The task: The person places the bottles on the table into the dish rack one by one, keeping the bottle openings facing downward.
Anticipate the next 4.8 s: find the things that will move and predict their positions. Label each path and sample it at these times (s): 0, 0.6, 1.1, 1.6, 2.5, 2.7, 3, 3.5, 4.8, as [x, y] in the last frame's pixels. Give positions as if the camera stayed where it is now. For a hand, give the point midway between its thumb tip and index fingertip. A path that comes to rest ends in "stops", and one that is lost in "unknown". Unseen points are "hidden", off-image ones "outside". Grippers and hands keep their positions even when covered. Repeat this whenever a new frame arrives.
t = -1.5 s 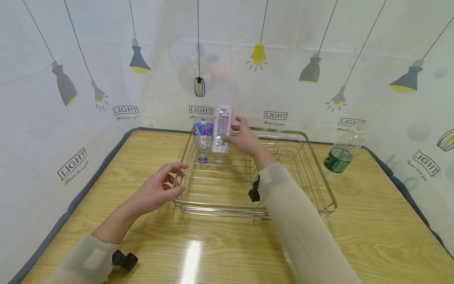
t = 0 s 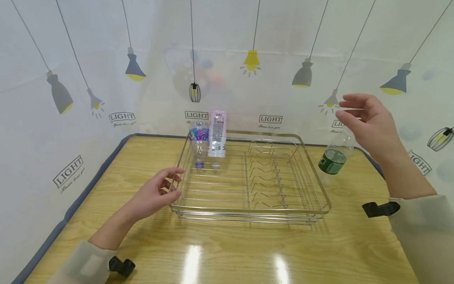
clear plastic bottle with green label: [334, 158] [334, 158] [334, 158] [333, 157] [344, 149] [345, 146] [342, 139] [323, 141] [270, 170]
left hand: [186, 181] [186, 180] [186, 180] [186, 180] [185, 179] [183, 179] [180, 173] [195, 165] [245, 164]
right hand: [334, 109] [358, 131] [341, 149] [334, 149] [342, 138] [342, 134] [339, 128] [317, 130] [262, 169]

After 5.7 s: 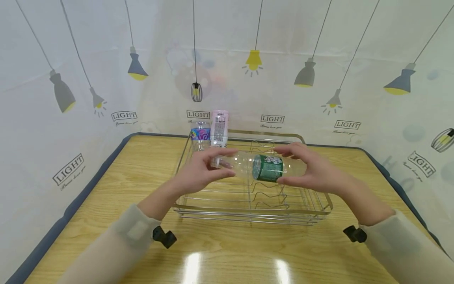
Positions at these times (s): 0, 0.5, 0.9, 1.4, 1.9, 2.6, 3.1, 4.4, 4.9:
clear plastic bottle with green label: [264, 167] [256, 164] [257, 159] [257, 155] [255, 153] [252, 148] [252, 148] [268, 127] [268, 114]
left hand: [236, 162] [226, 159] [232, 163] [241, 163] [241, 162] [242, 158] [244, 159] [207, 165] [184, 168]
right hand: [274, 165] [281, 163] [284, 150] [279, 135] [274, 131] [261, 145] [257, 145] [271, 124] [270, 113]

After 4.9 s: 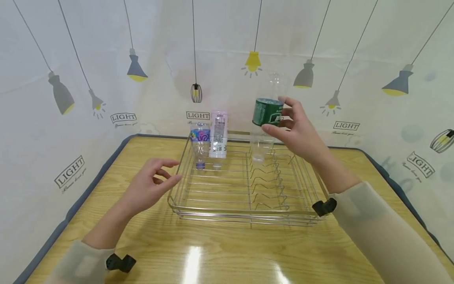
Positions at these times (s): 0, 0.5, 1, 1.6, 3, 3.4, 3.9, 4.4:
clear plastic bottle with green label: [267, 114] [259, 104] [246, 102] [238, 102] [241, 123] [238, 130] stops
left hand: [184, 169] [189, 177] [190, 181] stops
right hand: [270, 114] [262, 104] [249, 103] [241, 103] [244, 121] [242, 127] stops

